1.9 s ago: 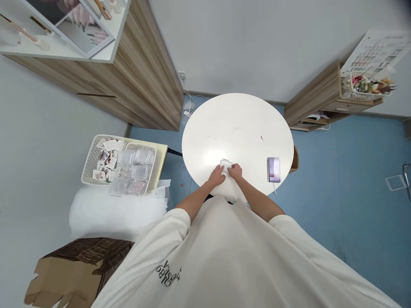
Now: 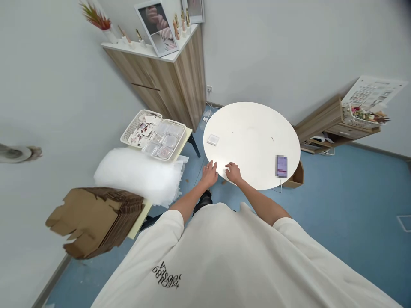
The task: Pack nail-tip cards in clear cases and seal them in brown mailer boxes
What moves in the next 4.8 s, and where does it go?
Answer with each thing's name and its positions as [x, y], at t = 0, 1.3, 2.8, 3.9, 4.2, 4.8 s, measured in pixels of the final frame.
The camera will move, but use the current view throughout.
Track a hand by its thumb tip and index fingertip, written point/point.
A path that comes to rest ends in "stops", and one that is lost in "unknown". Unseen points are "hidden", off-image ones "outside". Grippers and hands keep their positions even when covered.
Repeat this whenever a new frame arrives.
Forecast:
brown cardboard mailer box: [83, 221] [100, 207] [86, 206] [214, 132] [239, 141] [242, 145]
left hand: [218, 173]/[217, 163] [105, 238]/[98, 230] [48, 269]/[58, 248] [205, 154]/[208, 141] [232, 155]/[237, 147] [229, 152]/[236, 150]
right hand: [227, 170]/[225, 167] [111, 229]/[102, 228] [92, 221]/[81, 215] [227, 142]/[222, 129] [253, 150]/[250, 141] [250, 156]/[247, 151]

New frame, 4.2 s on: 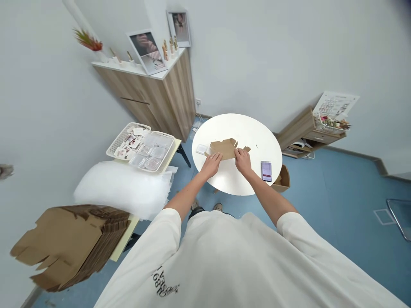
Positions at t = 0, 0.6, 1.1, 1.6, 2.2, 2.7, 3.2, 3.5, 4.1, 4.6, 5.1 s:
left hand: [218, 162]/[223, 154] [217, 160]/[224, 157] [217, 164]/[221, 160] [223, 160]/[225, 157] [223, 161]/[228, 155] [223, 161]/[226, 157] [214, 155]/[217, 147] [214, 157]/[214, 149] [221, 160]/[223, 151] [219, 160]/[222, 157] [219, 159]/[220, 157]
right hand: [238, 157]/[235, 149] [236, 163]/[234, 158] [230, 167]/[228, 163] [232, 160]/[230, 160] [241, 147]/[238, 148] [229, 160]/[232, 151] [229, 162]/[232, 151] stops

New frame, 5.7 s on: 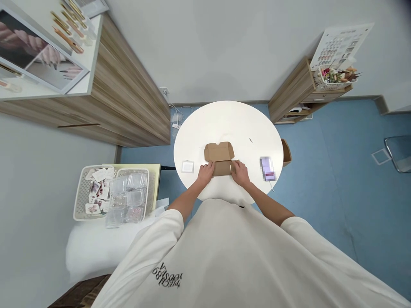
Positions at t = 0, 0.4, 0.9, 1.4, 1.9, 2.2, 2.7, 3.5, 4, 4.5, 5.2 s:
clear plastic case with nail-tip card: [187, 167] [187, 167] [187, 167] [187, 167] [187, 167] [187, 167] [187, 167] [189, 166] [218, 167] stops
left hand: [211, 175]/[215, 163] [211, 176]/[215, 165] [211, 176]/[215, 165] [212, 176]/[216, 162] [212, 176]/[215, 162] [212, 177]/[215, 163] [211, 174]/[213, 163] [190, 168]/[184, 166] [215, 170]/[213, 167] [218, 173]/[220, 169] [202, 160]/[199, 156]

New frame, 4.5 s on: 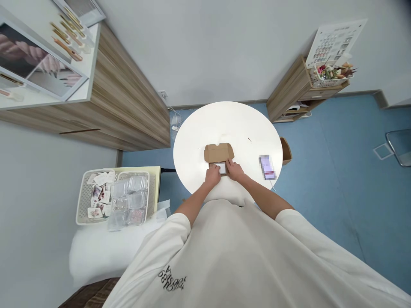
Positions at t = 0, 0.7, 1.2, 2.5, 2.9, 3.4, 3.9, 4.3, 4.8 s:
left hand: [217, 173]/[220, 169] [201, 161]/[198, 157] [206, 159]/[203, 154] [210, 177]/[210, 167] [210, 176]/[209, 164] [209, 164]/[208, 157] [208, 163]/[210, 156] [208, 164]/[211, 156] [211, 171]/[211, 159]
right hand: [228, 174]/[225, 161] [234, 157]/[237, 150] [231, 152]/[232, 148] [228, 175]/[227, 167] [229, 174]/[229, 163] [231, 163]/[230, 156] [232, 162]/[229, 154] [232, 163]/[229, 154] [228, 171]/[229, 158]

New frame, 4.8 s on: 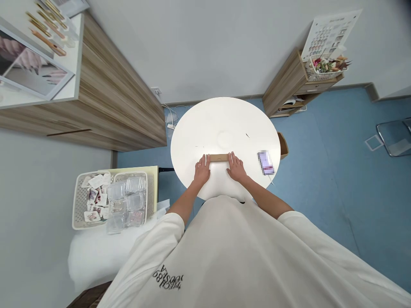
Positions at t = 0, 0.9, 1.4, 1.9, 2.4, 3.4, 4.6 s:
brown cardboard mailer box: [218, 158] [219, 170] [225, 172] [260, 166] [290, 161] [315, 147] hidden
left hand: [210, 168]/[210, 156] [211, 183]/[211, 173] [218, 180]/[215, 171] [251, 176]/[251, 163] [278, 169]/[281, 156] [294, 153]/[296, 136] [215, 205]/[208, 191]
right hand: [227, 168]/[228, 154] [228, 176]/[233, 167] [232, 176]/[233, 172] [268, 172]/[269, 166] [294, 169]/[294, 164] [304, 166]/[302, 161] [237, 195]/[234, 189]

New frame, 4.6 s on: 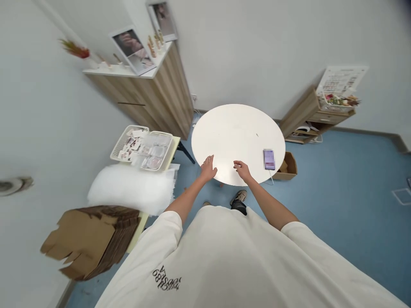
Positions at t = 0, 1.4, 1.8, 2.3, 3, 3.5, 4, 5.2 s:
empty clear plastic case: hidden hidden [138, 162] [152, 149] [223, 151] [233, 154] stops
left hand: [215, 168]/[213, 156] [145, 165]/[142, 159] [140, 166]/[133, 160] [155, 152]/[150, 145] [221, 155]/[219, 150] [229, 157]/[228, 152] [232, 162]/[231, 159] [229, 151]/[229, 150]
right hand: [235, 165]/[233, 163] [163, 156]/[163, 156] [145, 159]/[143, 159] [153, 146]/[156, 147] [228, 152]/[228, 151] [239, 158]/[237, 156] [237, 155]/[234, 152] [237, 153]/[234, 154]

